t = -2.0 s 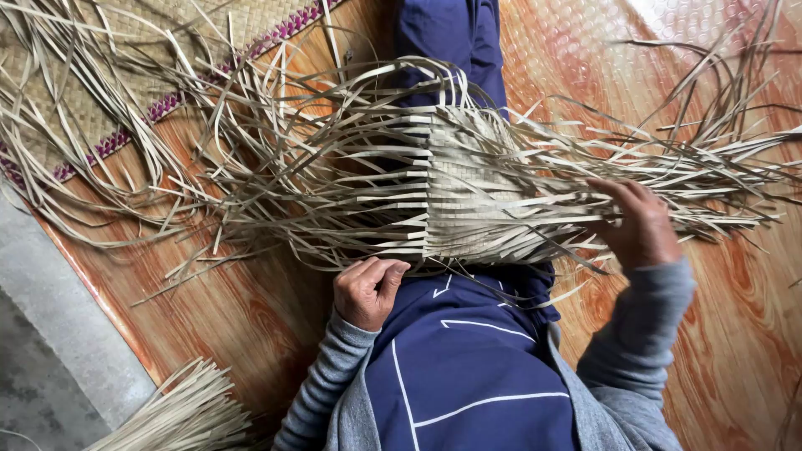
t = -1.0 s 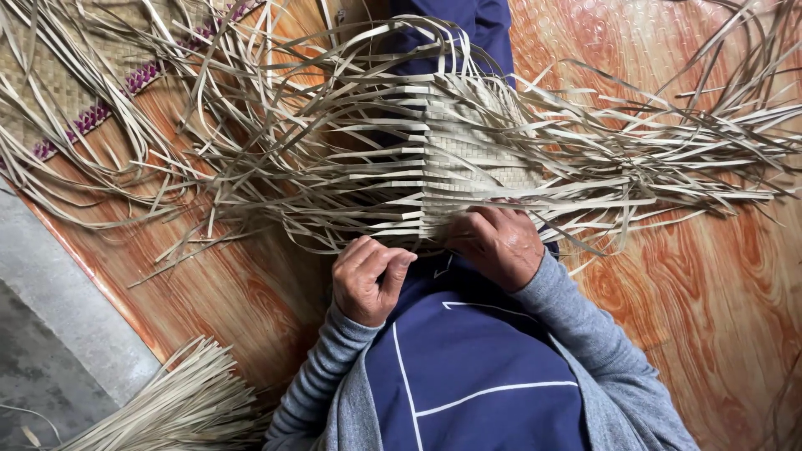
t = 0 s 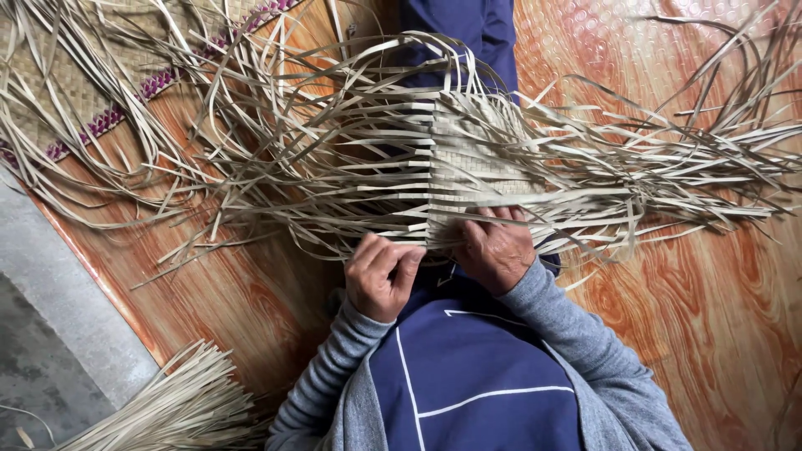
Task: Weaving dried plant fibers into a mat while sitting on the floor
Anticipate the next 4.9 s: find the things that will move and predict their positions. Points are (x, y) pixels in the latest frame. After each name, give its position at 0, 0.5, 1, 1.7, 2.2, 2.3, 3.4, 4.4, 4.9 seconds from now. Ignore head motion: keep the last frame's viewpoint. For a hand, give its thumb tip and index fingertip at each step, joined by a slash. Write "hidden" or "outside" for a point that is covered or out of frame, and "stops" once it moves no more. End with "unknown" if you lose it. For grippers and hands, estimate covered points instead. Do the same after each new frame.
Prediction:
left hand: (419, 250)/(420, 251) (431, 213)/(441, 195) (429, 215)/(441, 202) (451, 210)/(439, 179) (447, 211)/(438, 182) (446, 210)/(438, 182) (457, 179)/(441, 145) (437, 103)/(429, 83) (435, 121)/(438, 125)
right hand: (457, 235)/(459, 221) (460, 237)/(449, 210) (471, 212)/(464, 197) (477, 198)/(460, 165) (475, 192)/(466, 172) (474, 188)/(467, 171) (473, 194)/(466, 183) (484, 189)/(474, 177) (479, 172)/(462, 124)

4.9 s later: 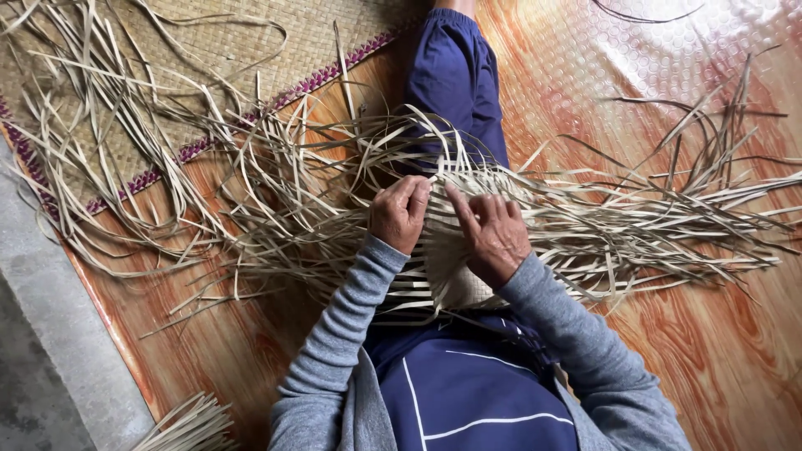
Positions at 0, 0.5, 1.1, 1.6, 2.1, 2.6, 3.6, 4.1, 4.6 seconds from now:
partly woven fiber mat: (456, 238) (458, 233) (446, 240) (453, 224) (436, 231) (440, 235) (441, 244) (444, 250) (444, 250)
left hand: (428, 184)/(431, 187) (424, 178)/(425, 182) (399, 180)/(392, 187) (370, 290)/(372, 271) (404, 328)/(398, 306) (411, 322)/(402, 289) (419, 283)/(397, 256) (425, 270)/(400, 234) (426, 259)/(402, 222)
right hand: (468, 226)/(450, 185) (482, 236)/(479, 216) (763, 301)/(764, 299) (755, 275)/(747, 249) (719, 261)/(717, 246) (716, 266)/(702, 243) (689, 279)/(689, 266) (679, 287)/(681, 271) (675, 296)/(681, 277)

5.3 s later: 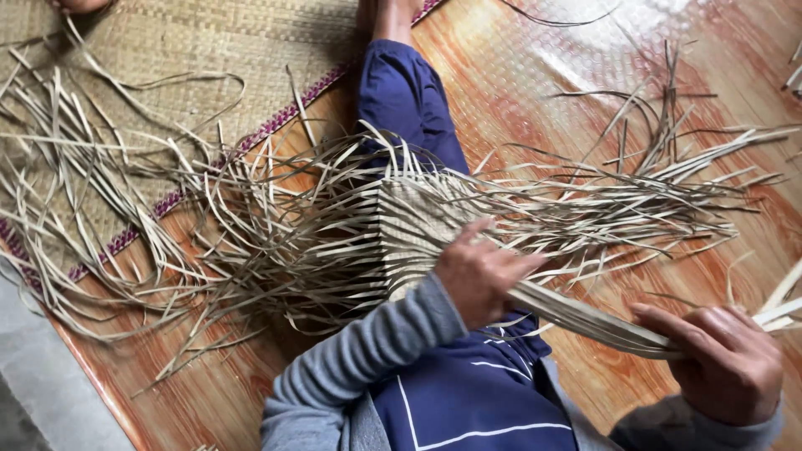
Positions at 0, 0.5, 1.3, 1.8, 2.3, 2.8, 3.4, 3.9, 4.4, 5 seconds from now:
partly woven fiber mat: (426, 238) (446, 247) (441, 249) (447, 248) (434, 253) (455, 249) (444, 244) (440, 242) (438, 246) (454, 259)
left hand: (508, 271)/(542, 251) (472, 312)/(448, 315) (466, 366)/(463, 363) (466, 368)/(464, 361) (457, 362)/(467, 354) (426, 349)/(455, 336) (444, 317)/(462, 319) (472, 300)/(473, 306) (470, 303)/(471, 305) (387, 227)/(383, 214)
right hand: (650, 329)/(643, 300) (637, 292)/(533, 240) (467, 268)/(474, 197) (479, 159)/(480, 157) (476, 249)/(491, 224) (617, 164)/(617, 162) (569, 273)/(560, 225) (540, 297)/(526, 276) (506, 326)/(501, 308) (511, 337)/(503, 333)

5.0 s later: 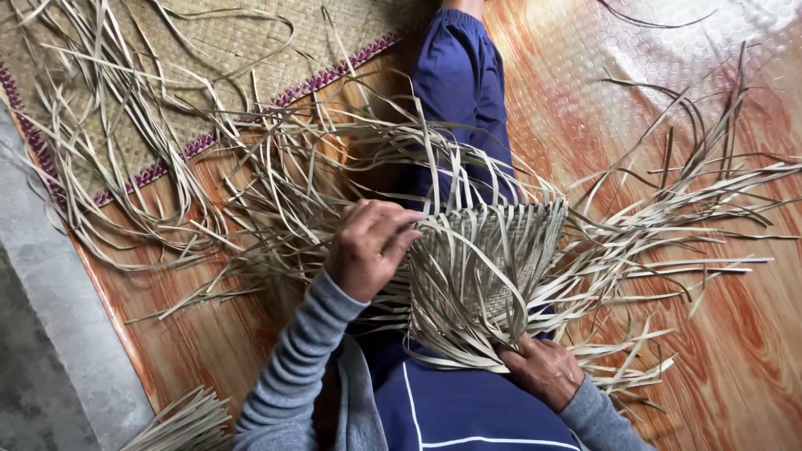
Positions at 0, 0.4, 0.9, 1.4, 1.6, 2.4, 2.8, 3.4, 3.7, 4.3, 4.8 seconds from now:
partly woven fiber mat: (479, 273) (481, 274) (487, 274) (493, 274) (496, 274) (498, 270) (493, 272) (469, 252) (465, 251) (465, 250) (467, 263)
left hand: (420, 232)/(419, 218) (448, 241)/(451, 216) (486, 250)/(489, 200) (520, 258)/(515, 209) (528, 257)/(518, 210) (536, 261)/(537, 215) (516, 248)/(529, 192) (400, 213)/(406, 198) (393, 201)/(393, 209) (439, 198)/(433, 175) (479, 259)/(472, 228)
right hand: (516, 361)/(509, 355) (510, 366)/(506, 360) (505, 365)/(502, 359) (503, 369)/(504, 363) (501, 368)/(504, 363) (503, 366)/(502, 362) (523, 353)/(516, 350) (543, 319)/(546, 303) (581, 315)/(574, 301) (584, 333)/(586, 324) (579, 339)/(576, 326)

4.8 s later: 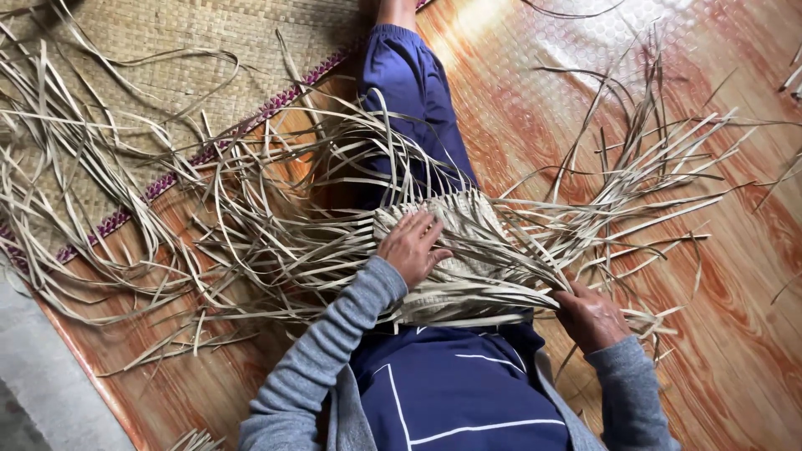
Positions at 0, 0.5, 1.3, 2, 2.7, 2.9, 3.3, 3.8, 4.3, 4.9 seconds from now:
partly woven fiber mat: (441, 258) (446, 259) (449, 260) (453, 274) (455, 254) (449, 254) (456, 258) (455, 263) (447, 257) (403, 242)
left hand: (451, 250)/(440, 223) (439, 243)/(443, 225) (378, 178)/(383, 209) outside (490, 200)/(492, 166) (481, 218)/(479, 184) (473, 248)/(476, 206) (438, 217)/(447, 188) (417, 319)/(389, 294) (308, 242)/(313, 244)
right hand: (559, 312)/(555, 300) (558, 308)/(554, 298) (551, 339)/(541, 339) (547, 359)/(540, 353) (559, 318)/(544, 308) (559, 311)/(549, 302) (576, 302)/(568, 301) (638, 317)/(630, 305) (622, 238)/(616, 219) (679, 332)/(664, 299)

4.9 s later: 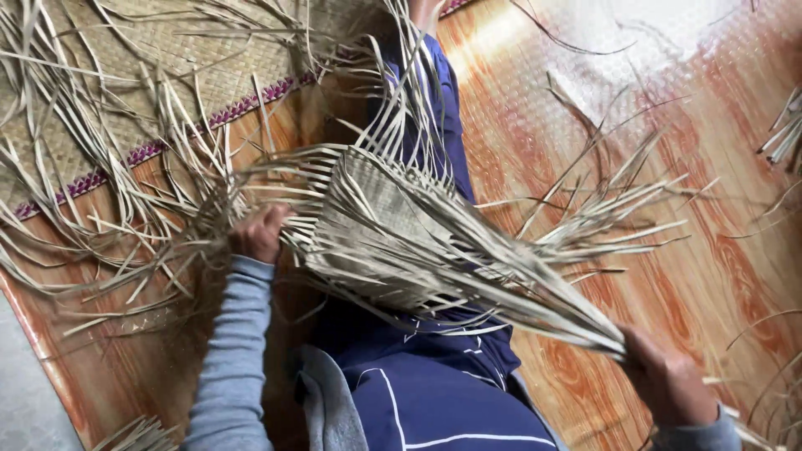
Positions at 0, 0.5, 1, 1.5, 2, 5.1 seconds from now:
partly woven fiber mat: (382, 231) (408, 225) (398, 228) (404, 228) (403, 226) (425, 195)
bunch of loose fiber strips: (81, 140) (81, 140) (81, 140) (81, 140) (81, 140) outside
left hand: (281, 210)/(285, 214) (372, 230)/(360, 132) (408, 230)/(432, 219) (425, 234)/(442, 231) (440, 238)/(454, 238) (166, 230)/(164, 231)
right hand: (621, 360)/(614, 328) (611, 336)/(595, 339) (584, 292)/(568, 301) (488, 211)/(472, 194) (427, 174)/(439, 177) (434, 261)/(426, 255)

